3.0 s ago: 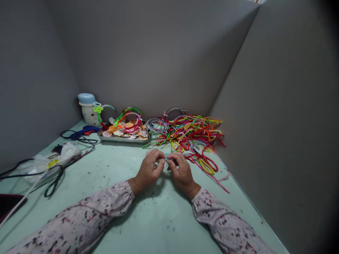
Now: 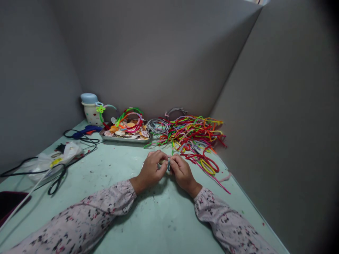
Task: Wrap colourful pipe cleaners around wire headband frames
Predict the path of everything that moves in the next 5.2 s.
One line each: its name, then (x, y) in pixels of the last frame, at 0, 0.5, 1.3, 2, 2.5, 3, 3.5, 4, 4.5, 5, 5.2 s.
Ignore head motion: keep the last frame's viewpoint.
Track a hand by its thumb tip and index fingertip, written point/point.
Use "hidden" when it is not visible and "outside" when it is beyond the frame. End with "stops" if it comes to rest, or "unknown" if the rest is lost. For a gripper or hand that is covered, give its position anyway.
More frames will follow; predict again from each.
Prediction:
light blue pipe cleaner: (169, 166) (167, 157) (164, 160) (176, 160) (191, 172) (190, 189) (189, 188) (189, 186) (191, 185) (194, 181) (198, 176)
wire headband with pale pink wrapping: hidden (167, 154) (165, 155) (164, 151) (164, 156) (171, 159) (172, 159) (172, 159) hidden hidden hidden
left hand: (167, 162)/(168, 163) (163, 155)/(166, 155) (159, 151)/(161, 151) (158, 150)/(159, 149) (161, 152)/(163, 152) (166, 158)/(169, 159) stops
right hand: (171, 160)/(169, 165) (173, 161)/(172, 157) (169, 166)/(166, 164) (163, 176)/(160, 174) (172, 160)/(170, 159) (172, 161)/(170, 157) (172, 160)/(170, 156) (171, 160)/(169, 157) (171, 161)/(170, 158) stops

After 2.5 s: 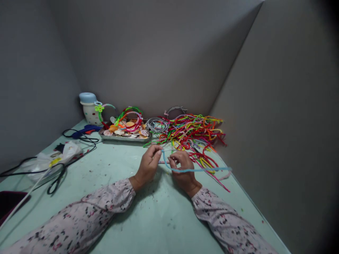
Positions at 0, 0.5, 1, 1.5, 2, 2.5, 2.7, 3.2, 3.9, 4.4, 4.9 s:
light blue pipe cleaner: (191, 170) (190, 188) (189, 186) (188, 185) (191, 183) (194, 180) (198, 174) (197, 162) (194, 155) (187, 145) (185, 145)
wire headband with pale pink wrapping: (163, 155) (171, 158) (171, 158) (171, 158) hidden hidden hidden hidden hidden hidden hidden
left hand: (161, 151)/(163, 151) (165, 157)/(169, 157) (166, 156)/(166, 159) stops

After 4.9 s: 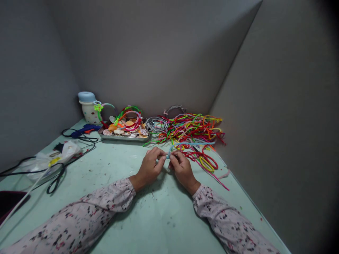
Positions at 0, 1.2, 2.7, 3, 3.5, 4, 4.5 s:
light blue pipe cleaner: (184, 144) (177, 144) (178, 145) (178, 141) (176, 137) (173, 132) (177, 132)
wire headband with pale pink wrapping: hidden hidden (169, 160) (169, 156) (166, 152) (166, 151) (165, 154)
left hand: (165, 156)/(166, 159) (167, 160)/(168, 159) (165, 159)/(164, 163) (164, 157)/(163, 160) (161, 153)/(161, 157) (159, 150)/(159, 154) (161, 152)/(161, 156)
right hand: (171, 156)/(170, 157) (172, 156)/(170, 155) (172, 155)/(169, 156) (180, 150)/(176, 153) (185, 149)/(179, 157) (182, 151)/(177, 152) (175, 152)/(168, 156)

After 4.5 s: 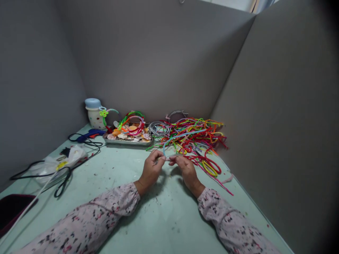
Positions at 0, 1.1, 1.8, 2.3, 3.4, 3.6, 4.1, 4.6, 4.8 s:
light blue pipe cleaner: (179, 136) (183, 141) (183, 142) (184, 139) (177, 145) (177, 145) (180, 148) (178, 148) (180, 151)
left hand: (164, 157)/(164, 161) (167, 160)/(166, 164) (167, 161)/(165, 164) (167, 160)/(167, 158) (170, 160)/(171, 158) stops
right hand: (177, 157)/(171, 160) (177, 156)/(174, 159) (176, 157)/(174, 160) (179, 154)/(176, 155) stops

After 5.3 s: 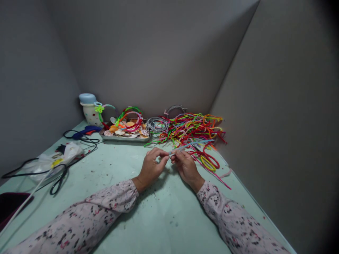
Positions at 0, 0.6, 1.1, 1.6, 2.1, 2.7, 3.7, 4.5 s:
light blue pipe cleaner: (182, 147) (182, 146) (183, 143) (187, 146) (195, 150) (197, 155) (197, 146) (202, 159)
wire headband with pale pink wrapping: (171, 155) (169, 156) (168, 158) (168, 160) (166, 160) (167, 163) (170, 159) (172, 151)
left hand: (168, 157)/(169, 157) (166, 155)/(168, 157) (163, 153)/(165, 153) (163, 152)/(164, 152) (166, 153)/(167, 152) (166, 152)/(166, 155) (170, 156)/(171, 159) (169, 153)/(170, 156)
right hand: (177, 151)/(173, 154) (179, 149)/(174, 147) (179, 148)/(179, 151) (177, 151)/(177, 149) (168, 157)/(168, 155) (171, 158)/(170, 154) (176, 154)/(176, 151) (176, 153)/(176, 146)

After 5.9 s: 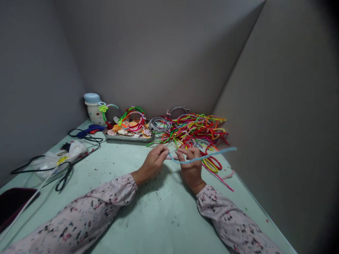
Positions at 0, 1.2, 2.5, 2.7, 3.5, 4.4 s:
light blue pipe cleaner: (200, 158) (200, 164) (186, 137) (181, 135) (175, 138) (173, 148)

